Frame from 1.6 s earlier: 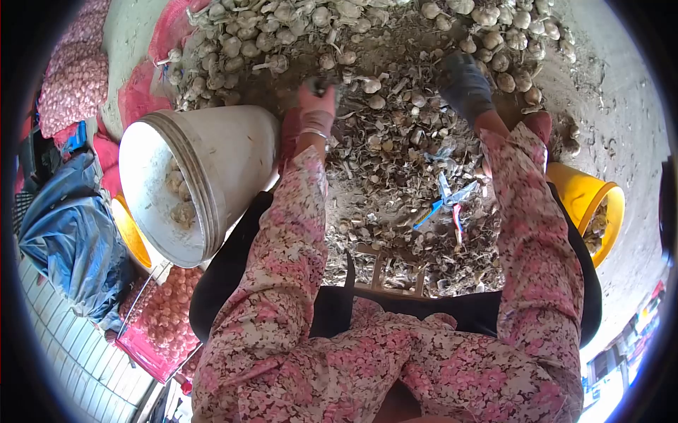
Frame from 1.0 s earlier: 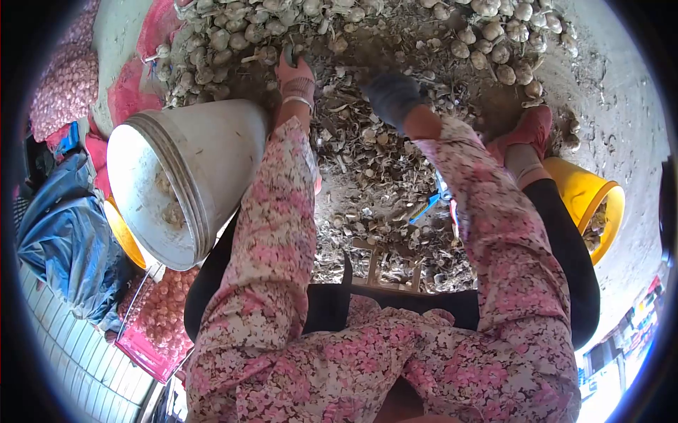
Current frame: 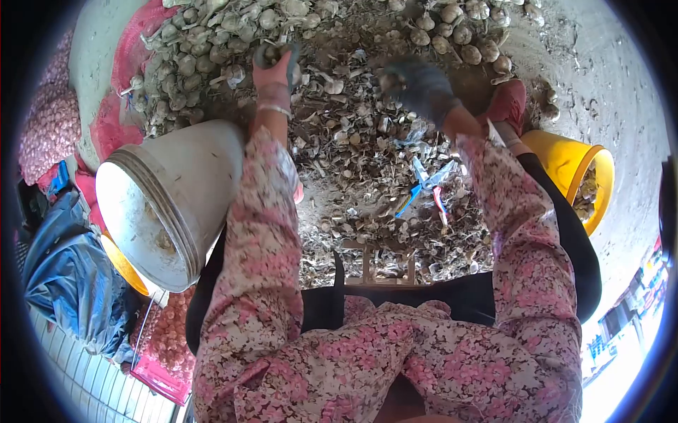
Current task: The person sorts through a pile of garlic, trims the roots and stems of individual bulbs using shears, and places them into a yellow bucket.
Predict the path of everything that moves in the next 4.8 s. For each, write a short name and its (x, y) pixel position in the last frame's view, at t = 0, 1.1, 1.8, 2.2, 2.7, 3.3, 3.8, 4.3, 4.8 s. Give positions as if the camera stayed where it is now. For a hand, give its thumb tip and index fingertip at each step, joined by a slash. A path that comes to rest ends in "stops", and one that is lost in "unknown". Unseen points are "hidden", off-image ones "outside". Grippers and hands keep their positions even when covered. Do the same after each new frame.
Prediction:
shears with red and blue handles: (426, 185) (426, 185) (426, 185) (426, 185) hidden hidden hidden (541, 295) (615, 327)
left hand: (294, 50)/(276, 44) (537, 95)/(554, 70) (317, 129)/(319, 120) (359, 188)/(351, 169) (349, 94)/(336, 77) (384, 107)/(375, 84) (400, 164)/(395, 146) (550, 142)/(554, 127) (394, 81)/(381, 76)
right hand: (391, 85)/(388, 73) (570, 119)/(575, 93) (531, 261)/(533, 252) (467, 237)/(469, 229) (456, 230)/(459, 223) (472, 244)/(476, 238) (473, 262)/(477, 256) (533, 297)/(537, 289) (617, 341)/(625, 322)

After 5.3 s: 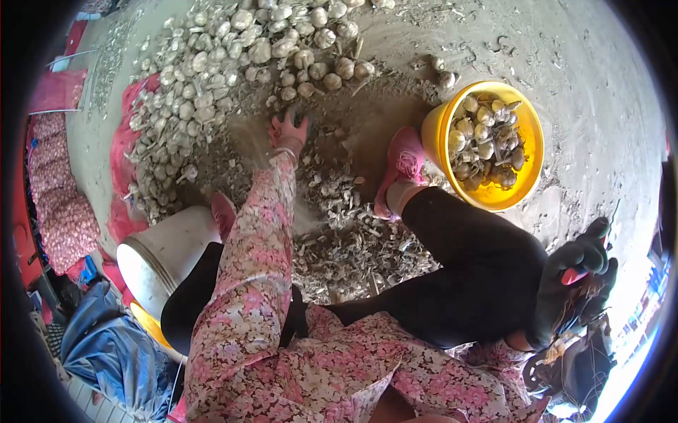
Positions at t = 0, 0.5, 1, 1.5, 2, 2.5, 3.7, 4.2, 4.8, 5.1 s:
shears with red and blue handles: (588, 264) (579, 219) (589, 230) (588, 226) (588, 232) (581, 230) (377, 160) (285, 131) (273, 81) (247, 74)
left hand: (311, 125)/(292, 111) (434, 96)/(439, 74) (360, 88)/(359, 66) (316, 57)/(309, 38) (385, 96)/(378, 83) (286, 110)/(284, 92) (224, 144)/(217, 133) (225, 130)/(212, 115) (230, 121)/(229, 97) (231, 127)/(224, 107)
right hand: (611, 259)/(601, 214) (606, 219)/(585, 177) (608, 236)/(590, 197) (598, 233)/(576, 192) (601, 243)/(582, 196) (592, 253)/(571, 192) (313, 189)/(321, 174) (271, 135)/(277, 122) (250, 98)/(260, 89) (234, 84)/(243, 71)

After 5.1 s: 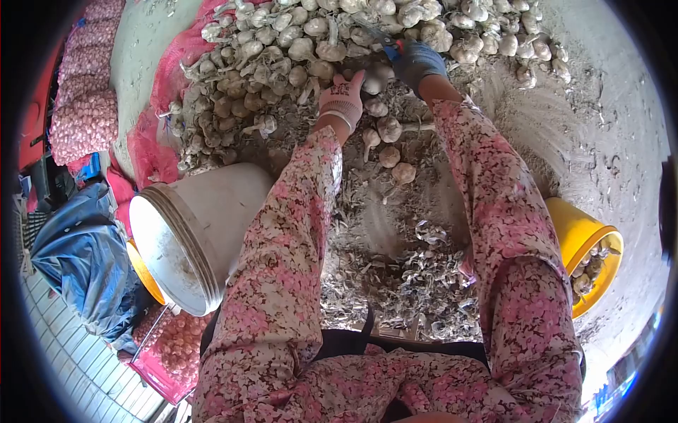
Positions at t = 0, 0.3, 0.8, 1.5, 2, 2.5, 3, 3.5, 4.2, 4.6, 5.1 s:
shears with red and blue handles: (388, 44) (382, 47) (386, 44) (416, 118) (627, 285) hidden (627, 362) hidden hidden hidden hidden
left hand: (355, 101)/(355, 72) (351, 94)/(334, 71) (375, 69)/(360, 50) (411, 129)/(403, 107) (609, 308)/(613, 272) (477, 228)/(482, 205) (456, 106)/(459, 95) (465, 101)/(457, 70) (528, 107)/(521, 71) (444, 97)/(437, 70) (530, 80)/(530, 43)
right hand: (389, 53)/(403, 44) (384, 49)/(403, 48) (392, 55)/(393, 37) (409, 135)/(416, 115) (610, 294)/(622, 277) (615, 379)/(621, 352) (622, 370)/(626, 340) unknown

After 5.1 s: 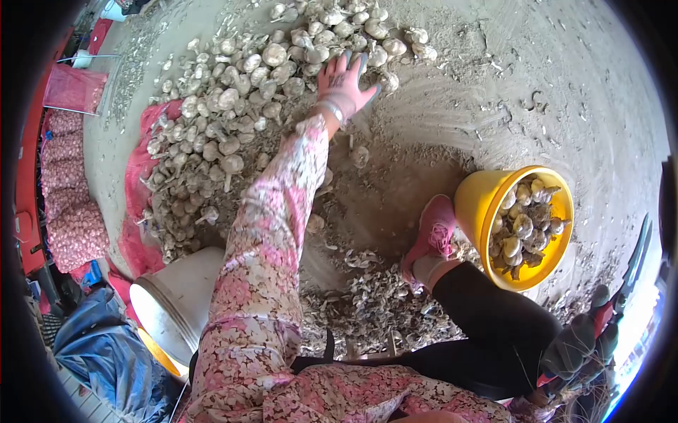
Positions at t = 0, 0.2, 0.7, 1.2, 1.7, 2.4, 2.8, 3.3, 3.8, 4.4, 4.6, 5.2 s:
shears with red and blue handles: (620, 296) (623, 275) (616, 326) (377, 383) (309, 368) (326, 334) (344, 319) (345, 338) (354, 331) (360, 326) (358, 324) (333, 330)
garlic bulb: hidden hidden (311, 184) (248, 355) (267, 358) (295, 320) (306, 325) (267, 336) (273, 352) hidden hidden hidden
garlic bulb: (315, 223) (315, 223) (315, 223) (315, 223) (315, 223) (315, 223) (315, 223) (315, 223) (315, 223) (305, 225) (302, 225) (296, 296)
left hand: (374, 87)/(359, 55) (367, 84)/(360, 59) (330, 193)/(325, 167) (255, 367)/(240, 345) (289, 364)/(248, 353) (315, 332)/(277, 310) (320, 336)/(308, 315) (269, 342)/(274, 333) (267, 356)/(282, 345) (315, 233)/(297, 226) (320, 242)/(293, 227) (299, 324)/(282, 307)
right hand: (604, 301)/(584, 254) (612, 295)/(593, 254) (614, 342)/(600, 305) (390, 393)/(399, 376) (328, 376)/(320, 361) (337, 342)/(336, 328) (353, 326)/(353, 314) (338, 355)/(340, 342) (341, 342)/(342, 337) (344, 331)/(344, 331) (341, 332)/(343, 330) (335, 343)/(343, 326)

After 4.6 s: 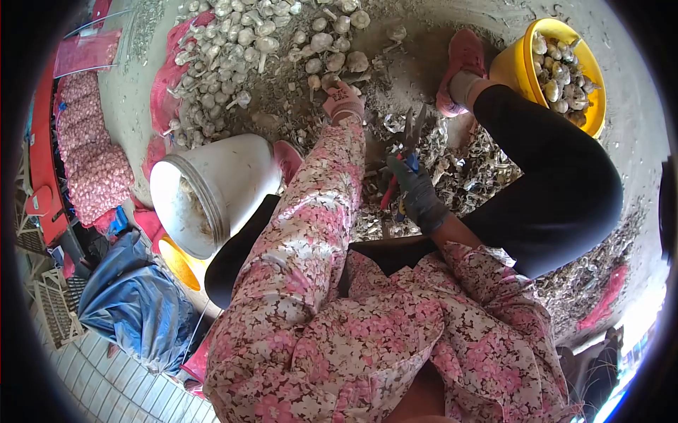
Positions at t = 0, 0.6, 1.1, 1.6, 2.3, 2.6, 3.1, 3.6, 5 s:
shears with red and blue handles: (409, 150) (381, 157) (380, 179) (390, 169) (381, 169) (383, 173) (389, 168) (406, 143) (376, 153)
garlic bulb: (341, 89) (337, 140) (345, 168) (354, 161) (343, 147) (350, 151) (322, 163) hidden hidden
garlic bulb: (338, 92) (338, 92) (338, 92) (338, 92) (338, 92) (338, 92) (338, 92) (338, 92) (340, 131)
left hand: (361, 97)/(334, 85) (342, 152)/(325, 129) (365, 177)/(342, 158) (371, 174)/(354, 157) (356, 163)/(355, 148) (354, 161)/(353, 145) (313, 160)/(330, 157) (354, 173)/(371, 160) (345, 143)/(337, 122)
right hand: (390, 159)/(391, 162) (383, 176)/(392, 155) (390, 194)/(392, 161) (404, 176)/(401, 163) (375, 190)/(376, 176) (372, 189)/(374, 189) (380, 183)/(369, 190) (388, 151)/(384, 149) (386, 169)/(394, 134)

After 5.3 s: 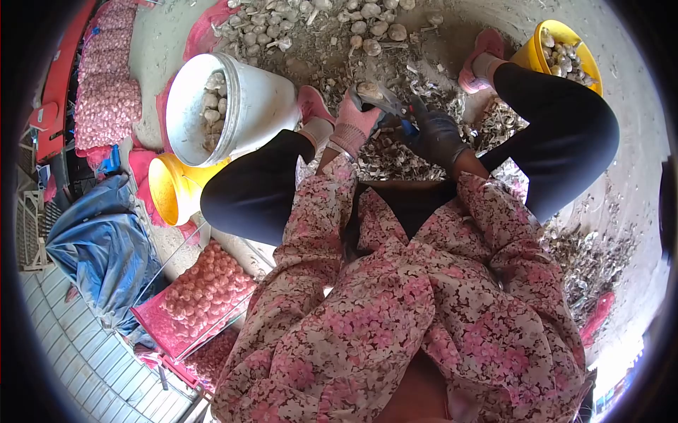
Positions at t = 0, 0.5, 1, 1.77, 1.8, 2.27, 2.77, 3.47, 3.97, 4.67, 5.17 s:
shears with red and blue handles: (398, 112) (401, 120) (416, 112) (433, 108) (431, 109) (421, 109) (419, 98) (398, 113) (410, 129) (422, 114) (421, 109)
garlic bulb: (369, 93) (377, 101) (361, 87) (237, 95) (222, 98) hidden hidden hidden hidden hidden hidden
garlic bulb: (372, 48) (372, 48) (372, 48) (372, 48) (372, 48) (372, 52) (404, 66) (361, 95) (380, 110) (205, 103) hidden
left hand: (381, 105)/(365, 84) (393, 113)/(376, 92) (361, 87)/(360, 81) (242, 108)/(260, 81) (236, 106)/(256, 79) (366, 42)/(375, 52) (390, 68)/(401, 71) (376, 107)/(356, 84) (391, 122)/(379, 104) (312, 65)/(315, 57) (361, 55)/(352, 44)
right hand: (404, 130)/(415, 97) (408, 139)/(419, 117) (403, 127)/(407, 122) (420, 107)/(408, 116) (423, 104)/(409, 113) (401, 114)/(399, 122) (403, 109)/(403, 110) (408, 135)/(417, 101) (417, 138)/(422, 128) (404, 125)/(405, 131) (405, 116)/(405, 124)

